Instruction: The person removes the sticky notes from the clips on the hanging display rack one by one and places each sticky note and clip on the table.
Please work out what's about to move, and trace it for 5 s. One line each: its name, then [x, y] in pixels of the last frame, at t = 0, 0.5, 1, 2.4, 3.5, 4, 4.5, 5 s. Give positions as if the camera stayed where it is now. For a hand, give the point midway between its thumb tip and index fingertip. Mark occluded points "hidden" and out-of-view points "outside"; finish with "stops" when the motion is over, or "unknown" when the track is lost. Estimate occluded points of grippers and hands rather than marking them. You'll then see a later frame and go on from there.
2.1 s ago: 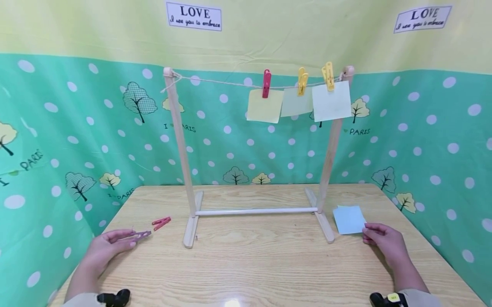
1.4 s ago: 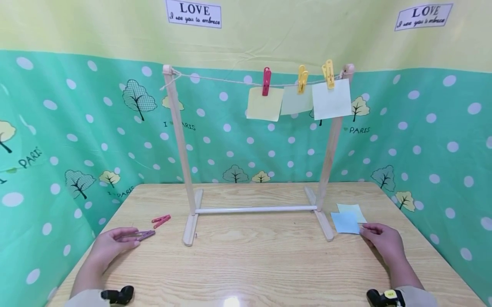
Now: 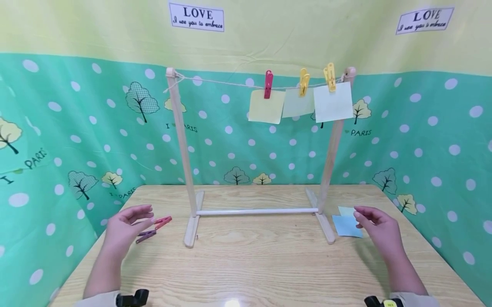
left hand: [149, 214] [166, 212] [186, 202] [224, 156] [243, 118] [254, 102] [264, 91] [267, 84]
right hand: [356, 211] [345, 212] [328, 206] [292, 157] [279, 128] [278, 120] [276, 118] [275, 116]

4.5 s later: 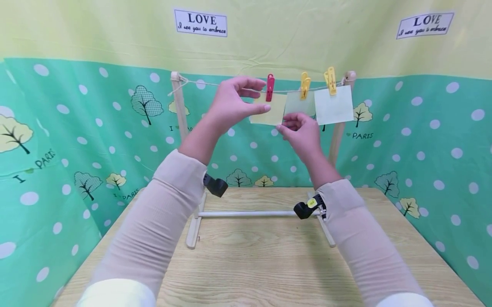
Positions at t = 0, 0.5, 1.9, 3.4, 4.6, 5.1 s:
red clothespin: [270, 88] [270, 86] [269, 100] [245, 100] [235, 133] [231, 145]
yellow sticky note: [269, 111] [269, 110] [270, 116] [273, 134] [274, 145] [277, 154]
left hand: [265, 94] [269, 87] [269, 94] [244, 96] [229, 131] [224, 143]
right hand: [277, 120] [276, 118] [275, 124] [281, 142] [284, 154] [287, 163]

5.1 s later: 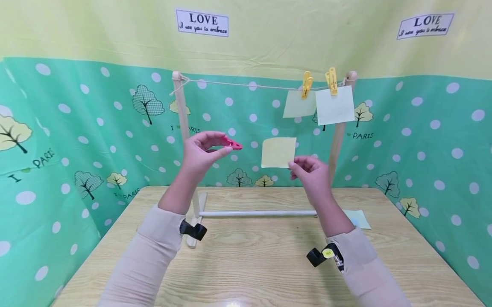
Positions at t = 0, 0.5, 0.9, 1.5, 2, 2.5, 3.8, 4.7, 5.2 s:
red clothespin: [232, 143] [229, 153] [225, 161] [218, 172] [210, 181] [198, 191] [169, 206] [147, 215] [142, 218]
yellow sticky note: [278, 153] [285, 161] [291, 166] [302, 173] [311, 181] [325, 186] [351, 199] [364, 208] [369, 212]
left hand: [226, 142] [223, 152] [218, 159] [210, 172] [201, 183] [187, 192] [159, 208] [136, 218] [131, 221]
right hand: [288, 162] [294, 170] [301, 176] [311, 184] [321, 193] [336, 198] [363, 211] [375, 220] [381, 223]

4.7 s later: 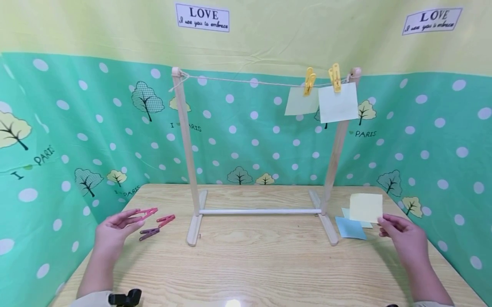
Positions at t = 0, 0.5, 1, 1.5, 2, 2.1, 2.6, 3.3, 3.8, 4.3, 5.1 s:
red clothespin: [147, 213] [142, 216] [141, 222] [144, 225] [146, 227] [146, 227] [147, 227] [147, 227] [147, 227] [147, 227] hidden
yellow sticky note: [366, 208] [371, 212] [373, 216] [371, 223] [372, 226] [372, 227] [369, 234] stops
left hand: [136, 216] [131, 219] [131, 225] [132, 228] [134, 229] [134, 229] [132, 229] [133, 220] [139, 213] [149, 208] [175, 202]
right hand: [377, 219] [383, 223] [385, 228] [387, 233] [388, 235] [388, 235] [391, 234] [389, 226] [378, 219] [372, 214] [357, 207]

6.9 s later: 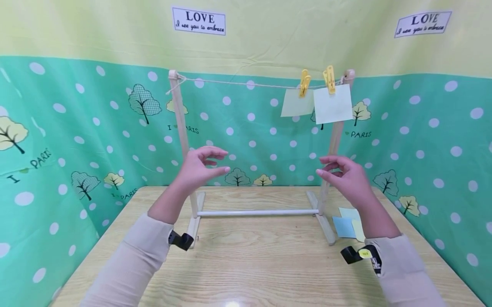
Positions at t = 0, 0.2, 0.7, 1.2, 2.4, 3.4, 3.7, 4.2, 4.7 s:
yellow clothespin: [304, 83] [304, 83] [304, 83] [304, 83] [304, 83] [306, 81] [304, 83] [298, 86] [288, 85]
pale green sticky note: [298, 102] [298, 102] [298, 102] [298, 102] [298, 102] [302, 105] [301, 105] [292, 113] [291, 122]
left hand: [226, 162] [230, 156] [245, 141] [269, 127] [297, 74] [310, 79] [306, 83] [298, 79] [287, 79]
right hand: [318, 165] [313, 159] [306, 146] [308, 130] [309, 113] [305, 112] [303, 116] [298, 122] [297, 133]

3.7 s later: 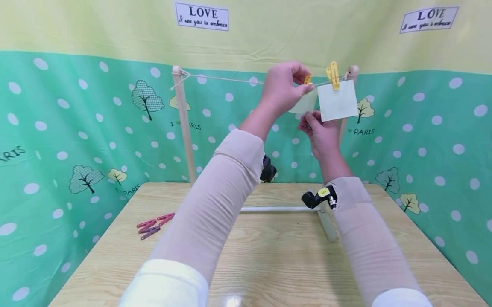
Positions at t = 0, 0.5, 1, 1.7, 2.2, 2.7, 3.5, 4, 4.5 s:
yellow clothespin: [307, 80] [302, 82] [293, 82] [283, 102] [274, 111] [266, 122] [256, 138] [250, 148] [241, 156]
pale green sticky note: [305, 102] [296, 110] [295, 119] [290, 132] [290, 138] [294, 142] [296, 148] [300, 155] [304, 163]
left hand: [311, 79] [303, 75] [291, 76] [281, 99] [271, 109] [263, 119] [252, 136] [246, 146] [236, 155]
right hand: [307, 113] [301, 119] [301, 131] [302, 141] [303, 146] [307, 151] [309, 158] [313, 164] [316, 172]

